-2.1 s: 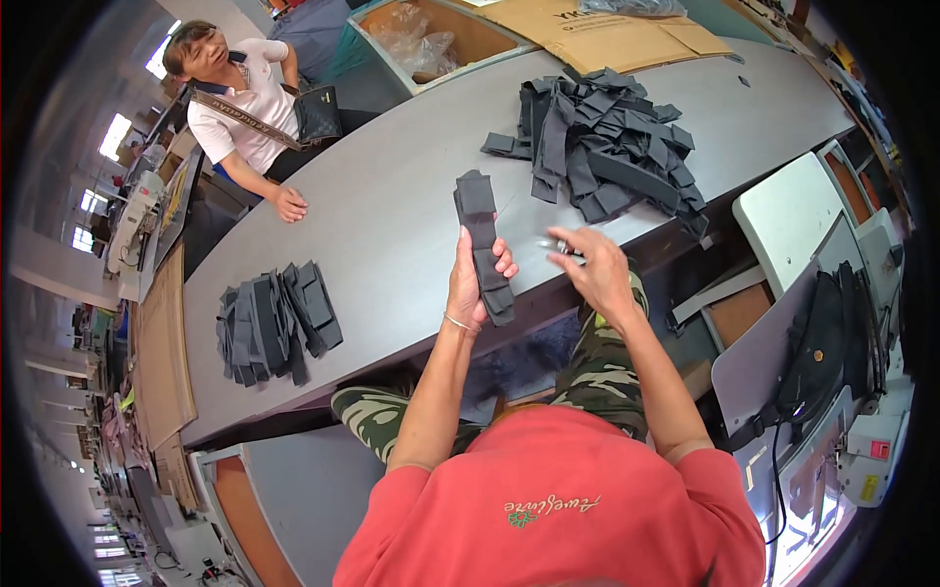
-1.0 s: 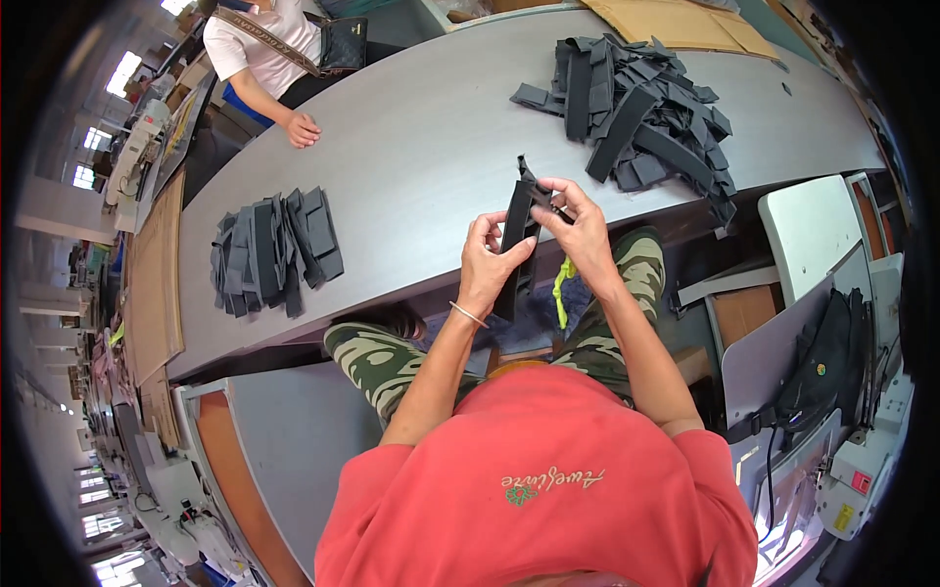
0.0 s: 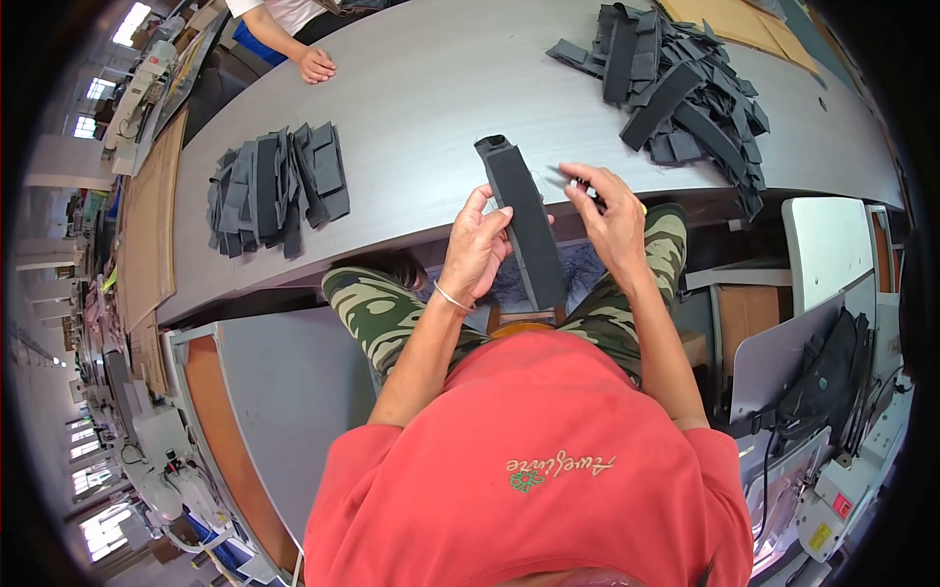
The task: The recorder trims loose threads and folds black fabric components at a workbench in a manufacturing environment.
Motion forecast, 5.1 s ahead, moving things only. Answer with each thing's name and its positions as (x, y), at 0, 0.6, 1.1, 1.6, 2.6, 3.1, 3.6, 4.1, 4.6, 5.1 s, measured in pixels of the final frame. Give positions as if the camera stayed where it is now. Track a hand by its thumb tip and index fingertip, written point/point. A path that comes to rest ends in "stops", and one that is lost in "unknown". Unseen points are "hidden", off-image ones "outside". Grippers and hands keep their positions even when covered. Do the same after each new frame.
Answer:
dark gray fabric strap: (524, 220) (526, 224) (529, 226) (531, 231) (490, 164) (494, 155) (493, 149) (510, 183) (519, 191) (518, 198)
thread snips with yellow cord: (580, 186) (586, 188) (572, 167) (579, 199) (540, 202) (540, 210) (587, 227) (551, 167) (557, 154) (539, 163)
left hand: (510, 207)/(512, 187) (522, 215)/(514, 186) (526, 220)/(522, 184) (523, 240)/(539, 205) (475, 192)/(468, 164) (494, 195)/(490, 146) (494, 172)/(490, 139) (510, 203)/(508, 167) (516, 215)/(512, 167) (513, 226)/(509, 175)
right hand: (571, 188)/(572, 164) (574, 186)/(569, 171) (569, 168)/(563, 153) (564, 200)/(561, 184) (516, 204)/(522, 191) (518, 216)/(522, 197) (561, 232)/(561, 212) (553, 174)/(548, 150) (560, 163)/(555, 139) (551, 169)/(544, 152)

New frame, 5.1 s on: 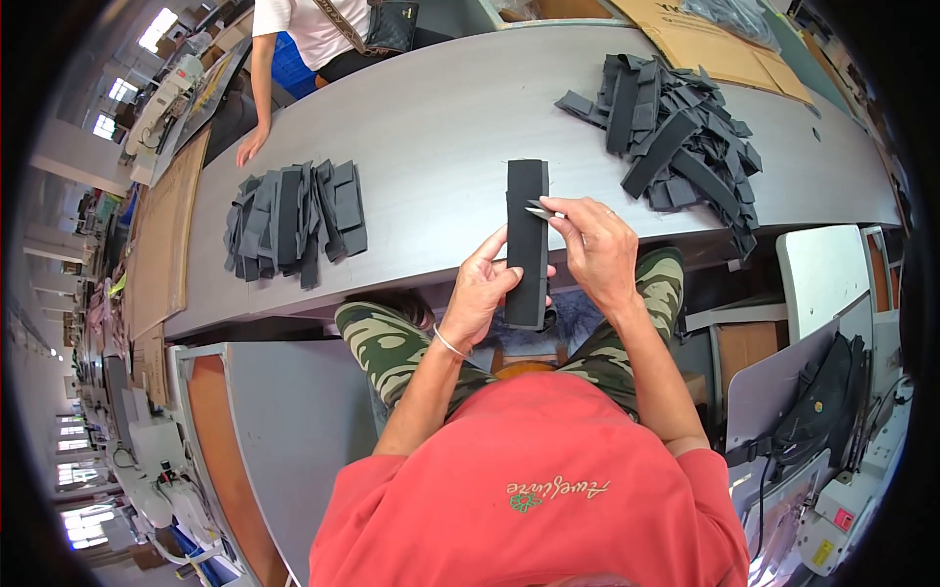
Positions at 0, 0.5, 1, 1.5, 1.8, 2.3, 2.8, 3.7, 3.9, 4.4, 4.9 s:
dark gray fabric strap: (527, 244) (531, 253) (531, 254) (530, 230) (529, 229) (496, 213) (501, 217) (519, 241) (521, 240) (509, 220) (499, 225)
thread snips with yellow cord: (548, 211) (544, 219) (545, 221) (564, 191) (570, 194) (580, 243) (562, 251) (565, 243) (549, 248) (574, 259) (557, 277)
left hand: (522, 270)/(519, 223) (522, 280)/(524, 228) (522, 281)/(526, 228) (510, 276)/(515, 224) (504, 277)/(516, 229) (510, 265)/(486, 195) (511, 259)/(478, 201) (515, 244)/(520, 243) (513, 242)/(518, 244) (502, 239)/(476, 203) (487, 213)/(486, 221)
right hand: (558, 218)/(552, 202) (553, 221)/(547, 208) (559, 223)/(551, 209) (573, 196)/(572, 184) (577, 197)/(577, 186) (569, 245)/(563, 226) (545, 256)/(547, 239) (557, 256)/(558, 236) (552, 255)/(553, 241) (547, 264)/(558, 249) (567, 279)/(560, 266)

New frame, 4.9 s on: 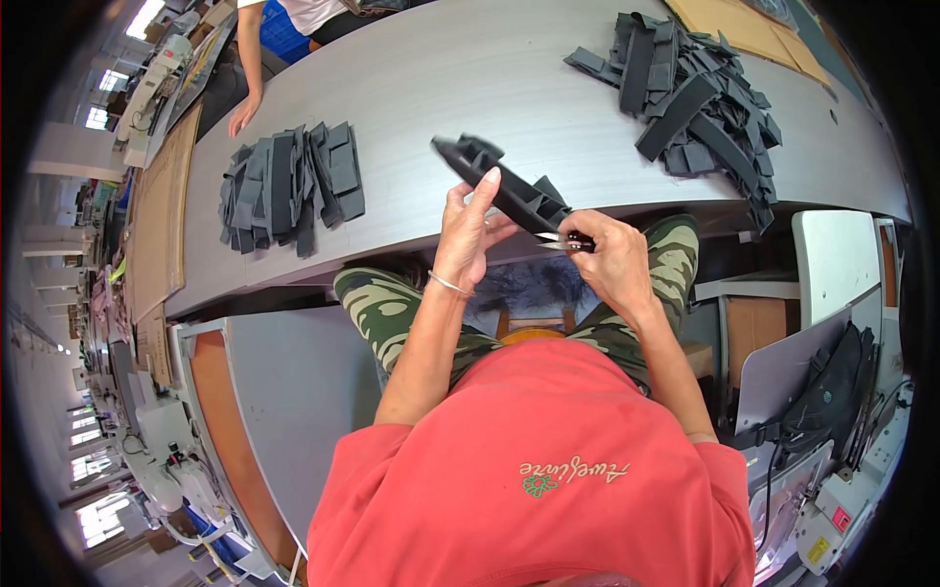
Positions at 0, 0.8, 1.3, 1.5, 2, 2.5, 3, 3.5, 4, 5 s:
dark gray fabric strap: (504, 185) (481, 183) (477, 199) (485, 194) (484, 195) (469, 203) (501, 185) (502, 193) (505, 195) (496, 201)
thread snips with yellow cord: (567, 242) (571, 219) (524, 219) (552, 223) (538, 224) (529, 231) (572, 218) (545, 206) stops
left hand: (491, 172)/(490, 181) (493, 190)/(478, 165) (466, 200)/(447, 178) (476, 195)/(461, 178) (481, 193)/(468, 177) (472, 203)/(459, 187) (512, 212)/(475, 179) (528, 225)/(483, 193) (535, 226)/(490, 193) (515, 203)/(485, 171)
right hand: (577, 244)/(570, 230) (556, 227)/(558, 204) (534, 231)/(538, 220) (543, 234)/(548, 217) (531, 236)/(537, 215) (529, 242)/(531, 221) (568, 225)/(567, 201) (555, 212)/(547, 199) (554, 207)/(549, 202) (542, 222)/(538, 214)

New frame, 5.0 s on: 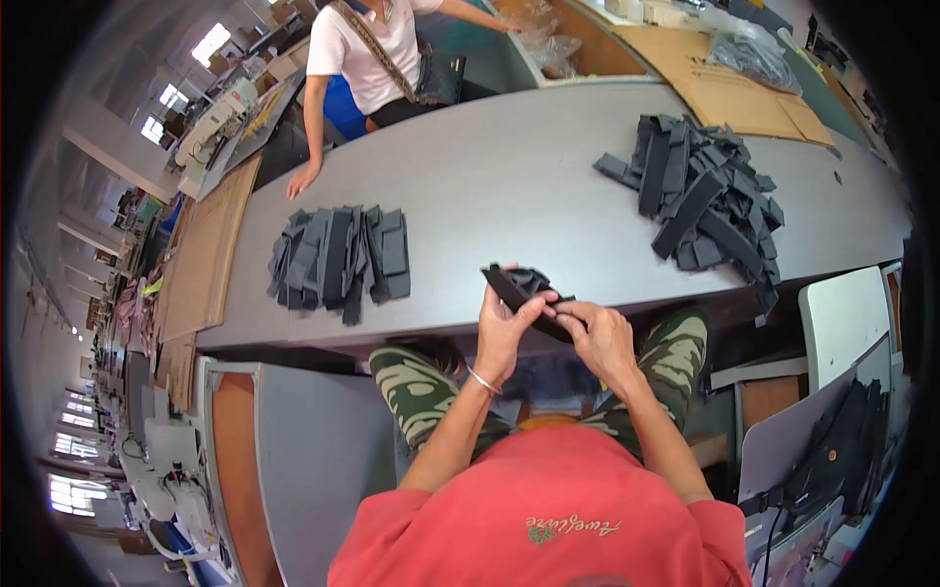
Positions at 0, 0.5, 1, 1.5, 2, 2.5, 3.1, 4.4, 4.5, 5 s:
dark gray fabric strap: (526, 296) (527, 318) (512, 344) (520, 343) (524, 334) (529, 331) (533, 332) (521, 328) stops
thread snips with yellow cord: (564, 304) (576, 317) (566, 308) (539, 334) (567, 346) (551, 328) (564, 321) (569, 326) (569, 324) (564, 330)
left hand: (541, 299)/(518, 269) (506, 291)/(501, 261) (498, 311)/(496, 273) (503, 331)/(510, 304) (528, 341)/(511, 291) (536, 351)/(522, 294) (533, 356)/(532, 296) (536, 334)/(527, 298) (536, 336)/(528, 297) (533, 342)/(529, 303)
right hand: (564, 316)/(561, 309) (574, 321)/(568, 304) (550, 315)/(549, 289) (535, 337)/(521, 326) (548, 354)/(549, 327) (555, 334)/(547, 319) (557, 327)/(549, 308) (568, 328)/(559, 315) (568, 328)/(562, 314) (560, 331)/(552, 317)

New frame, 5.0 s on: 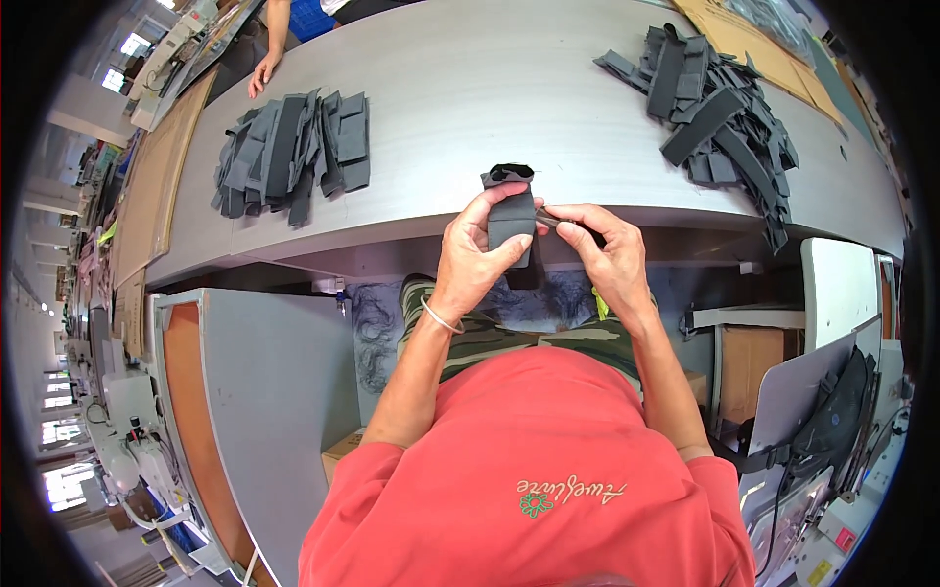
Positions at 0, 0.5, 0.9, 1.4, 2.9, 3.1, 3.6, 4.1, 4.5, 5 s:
dark gray fabric strap: (513, 220) (514, 223) (553, 240) (534, 224) (530, 246) (529, 247) (543, 224) (516, 211) (520, 207) (530, 196)
thread snips with yellow cord: (567, 226) (561, 226) (599, 204) (568, 247) (572, 241) (570, 242) (620, 209) (573, 244) (547, 248) (573, 232)
left hand: (527, 237)/(524, 188) (530, 241)/(528, 189) (564, 269)/(536, 228) (520, 201)/(519, 230) (521, 225)/(521, 247) (520, 227)/(518, 248) (542, 261)/(545, 224) (520, 238)/(522, 222) (531, 242)/(528, 228) (534, 245)/(517, 198)
right hand: (562, 227)/(552, 208) (563, 231)/(556, 215) (569, 201)/(570, 194) (559, 250)/(543, 224) (584, 245)/(570, 230) (584, 244)/(570, 230) (615, 210)/(602, 187) (568, 246)/(558, 226) (541, 252)/(547, 239) (546, 239)/(548, 225)

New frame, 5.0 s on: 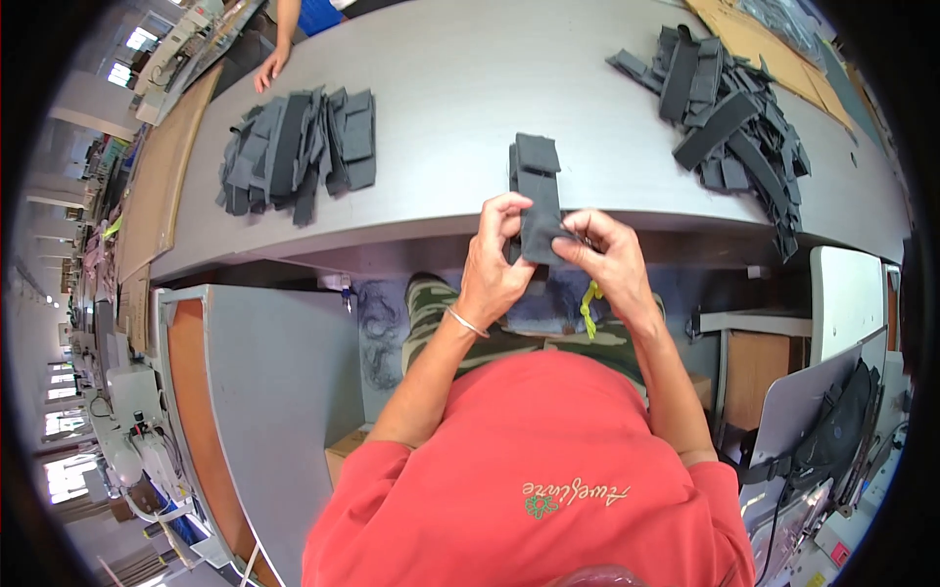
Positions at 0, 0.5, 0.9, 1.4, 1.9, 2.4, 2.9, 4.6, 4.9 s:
dark gray fabric strap: (538, 201) (520, 207) (522, 198) (531, 204) (540, 205) (548, 215) (565, 226) (534, 287) (538, 291)
thread snips with yellow cord: (580, 239) (565, 263) (560, 261) (573, 221) (561, 229) (569, 223) (622, 205) (591, 263) (576, 263)
left hand: (541, 251)/(524, 203) (513, 225)/(516, 213) (522, 226)/(517, 205) (533, 233)/(524, 216) (542, 237)/(540, 223) (548, 247)/(544, 235) (552, 267)/(547, 251) (514, 207)/(517, 240) (520, 206)/(519, 248)
right hand: (553, 246)/(555, 231) (560, 270)/(547, 250) (555, 268)/(542, 241) (571, 224)/(568, 209) (558, 233)/(555, 218) (566, 227)/(566, 211) (603, 199)/(605, 214) (589, 274)/(582, 249) (573, 269)/(573, 255)

